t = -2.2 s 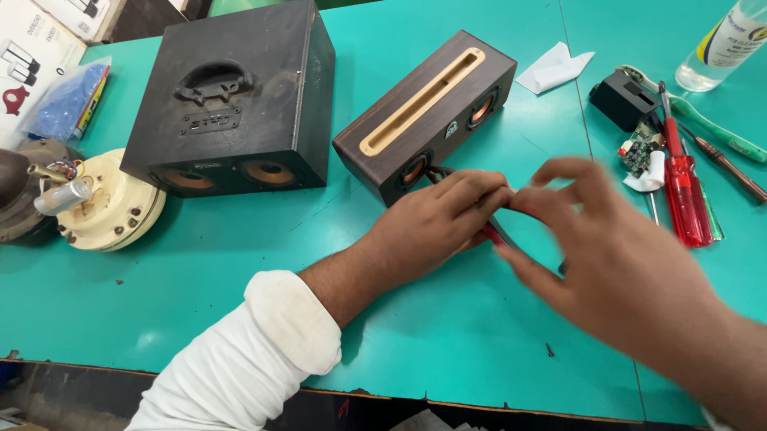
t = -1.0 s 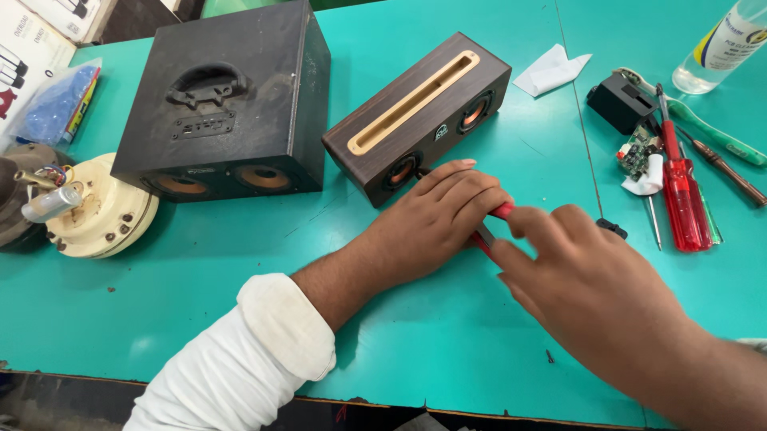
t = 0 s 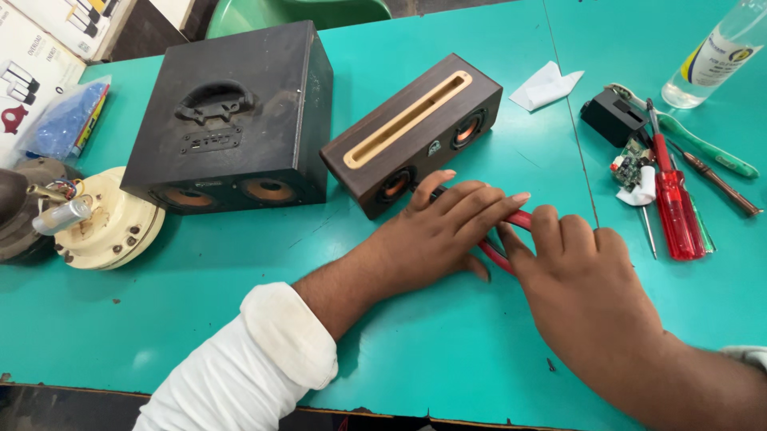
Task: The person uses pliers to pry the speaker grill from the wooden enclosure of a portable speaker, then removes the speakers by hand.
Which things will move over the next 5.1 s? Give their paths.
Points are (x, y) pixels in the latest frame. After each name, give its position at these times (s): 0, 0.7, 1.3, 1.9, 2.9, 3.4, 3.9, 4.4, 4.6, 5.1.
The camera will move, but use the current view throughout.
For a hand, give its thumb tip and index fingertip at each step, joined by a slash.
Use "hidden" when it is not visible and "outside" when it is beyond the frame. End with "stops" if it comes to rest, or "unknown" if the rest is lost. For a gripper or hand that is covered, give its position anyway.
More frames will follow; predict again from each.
red-handled pliers: (501, 237) (502, 257) (501, 247) (506, 252) (492, 223) (493, 226) (494, 216) (548, 165) (546, 156) (542, 160)
brown wooden portable speaker: (412, 133) (412, 133) (412, 133) (412, 133) (421, 121) (418, 120) (419, 121) (419, 121) (408, 118) (403, 126)
left hand: (481, 266)/(516, 201) (480, 236)/(487, 227) (485, 240)/(492, 216) (479, 240)/(498, 221) (413, 173)/(416, 133) (413, 170)/(414, 132) (415, 169)/(416, 134) (409, 181)/(416, 134) (412, 175)/(418, 137) (415, 175)/(425, 149)
right hand: (546, 278)/(521, 230) (487, 275)/(496, 240) (514, 282)/(515, 213) (486, 274)/(492, 247) (528, 286)/(543, 264) (536, 235)/(525, 254) (540, 276)/(552, 262) (563, 214)/(593, 191) (552, 205)/(580, 165) (435, 192)/(440, 189)

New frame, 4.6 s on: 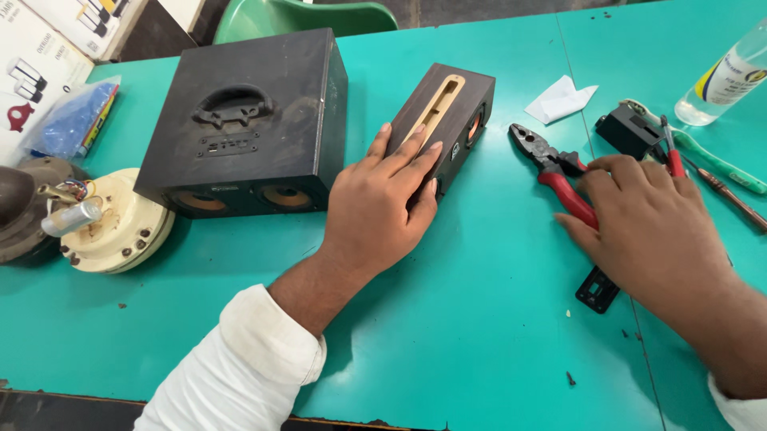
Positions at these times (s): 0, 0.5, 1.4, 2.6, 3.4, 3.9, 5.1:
brown wooden portable speaker: (436, 129) (432, 136) (449, 134) (450, 135) (454, 135) (454, 134) (447, 134)
left hand: (430, 185)/(436, 147) (433, 185)/(445, 160) (444, 188)/(454, 167) stops
right hand: (565, 219)/(594, 182) (448, 203)/(452, 200) (458, 208)/(459, 201) (462, 217)/(461, 206) (463, 220)/(463, 206) (458, 220)/(465, 210) (471, 210)/(474, 195)

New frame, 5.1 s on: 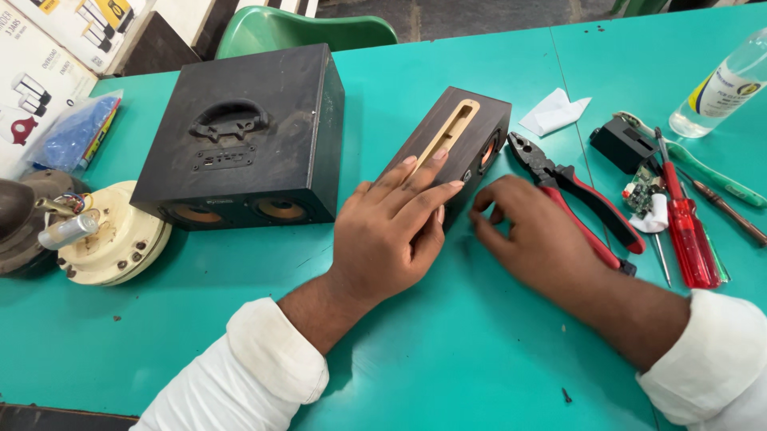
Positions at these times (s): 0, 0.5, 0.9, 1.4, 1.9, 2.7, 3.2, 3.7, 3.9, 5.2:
small black screw: (567, 395) (567, 395) (567, 395) (567, 395) (567, 395) (567, 395) (567, 395) (567, 395) (641, 361) hidden
small black screw: (472, 214) (512, 190) (522, 189) (526, 203) stops
right hand: (473, 224)/(476, 209) (526, 190)/(514, 180) (533, 189)/(528, 189) (534, 241)/(544, 232) (569, 403)/(577, 351) (597, 374)/(598, 347) (569, 295)/(563, 283) (620, 368)/(636, 341) (641, 372)/(642, 357) (527, 203)/(527, 194)

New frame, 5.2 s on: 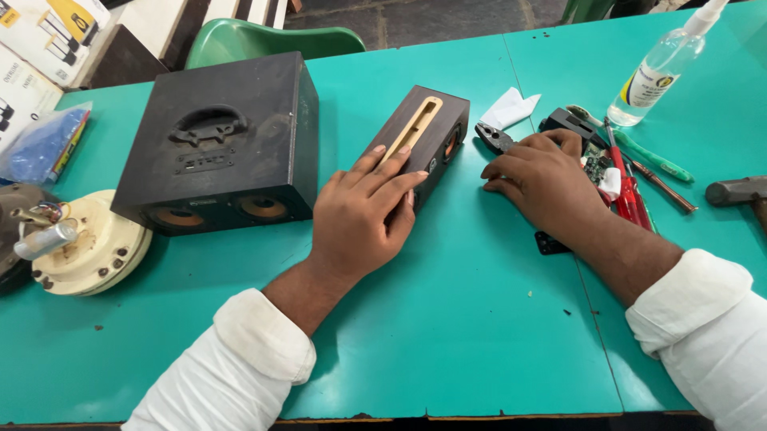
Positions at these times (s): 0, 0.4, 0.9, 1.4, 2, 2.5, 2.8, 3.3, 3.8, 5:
red-handled pliers: (497, 140) (497, 140) (497, 140) (497, 140) (527, 161) (537, 161) (493, 204) (467, 235) (462, 239) (459, 234)
brown wooden portable speaker: (413, 145) (414, 150) (412, 144) (422, 131) (418, 133) (408, 133) stops
left hand: (407, 191)/(418, 174) (406, 200)/(420, 179) (410, 202)/(422, 175) (418, 196)/(430, 165) (411, 194)/(419, 151) (398, 170)/(400, 144) (392, 170)/(397, 144) (383, 163)/(393, 144) (387, 166)/(394, 145) (381, 171)/(396, 147)
right hand: (491, 189)/(490, 181) (496, 193)/(493, 187) (606, 90)/(610, 91) (579, 125)/(588, 127) (539, 195)/(555, 176) (541, 184)/(547, 193) (515, 227)/(517, 230) (507, 252)/(489, 262) (494, 257)/(489, 268) (481, 285)/(501, 261)

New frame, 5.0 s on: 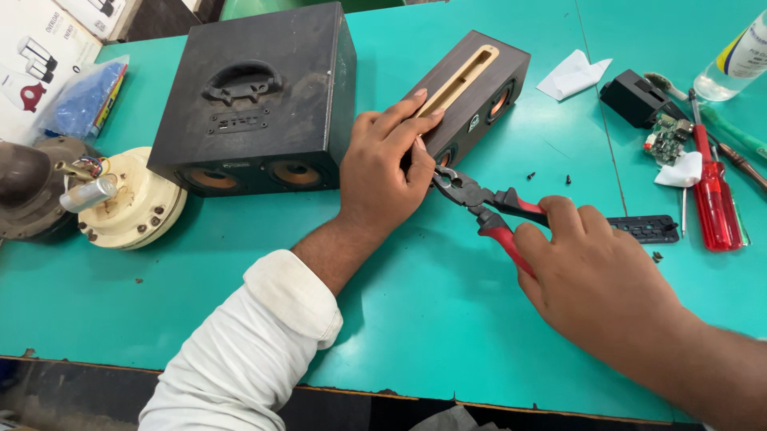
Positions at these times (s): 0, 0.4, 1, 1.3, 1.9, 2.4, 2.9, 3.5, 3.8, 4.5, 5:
red-handled pliers: (501, 214) (517, 216) (499, 218) (498, 211) (497, 224) (496, 212) (516, 215) (496, 216) (501, 206) (497, 224) (497, 215)
right hand: (523, 270)/(547, 245) (547, 239)/(524, 233) (543, 225)/(507, 235) (516, 257)/(520, 225) (536, 241)/(507, 242) (525, 257)/(534, 238) (538, 250)/(544, 250) (531, 226)/(504, 232) (529, 253)/(542, 237) (529, 244)/(513, 254) (526, 253)/(529, 233)

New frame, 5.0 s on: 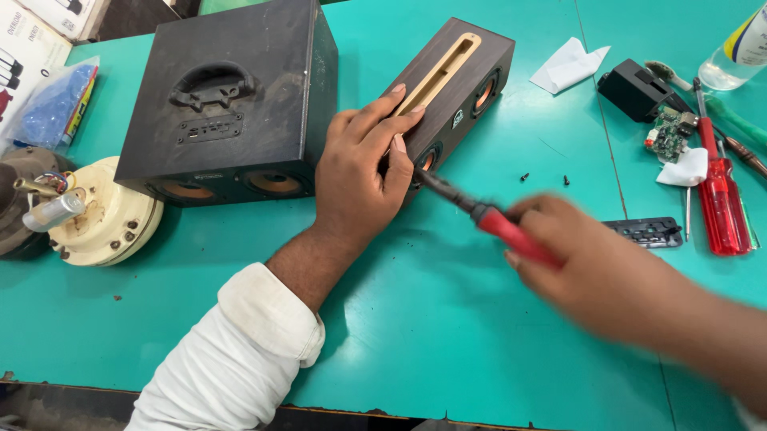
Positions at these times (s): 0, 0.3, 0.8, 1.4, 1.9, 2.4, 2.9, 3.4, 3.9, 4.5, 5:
red-handled pliers: (489, 219) (498, 205) (489, 233) (492, 225) (491, 221) (491, 224) (498, 202) (497, 231) (489, 222) (546, 177) (610, 112)
right hand: (521, 259)/(524, 237) (530, 255)/(549, 247) (531, 255)/(512, 260) (534, 238)/(501, 241) (533, 230)/(500, 239) (518, 245)/(499, 252) (536, 251)/(554, 239) (541, 249)/(525, 253) (518, 248)/(511, 254) (575, 215)/(597, 215) (614, 163)/(648, 129)

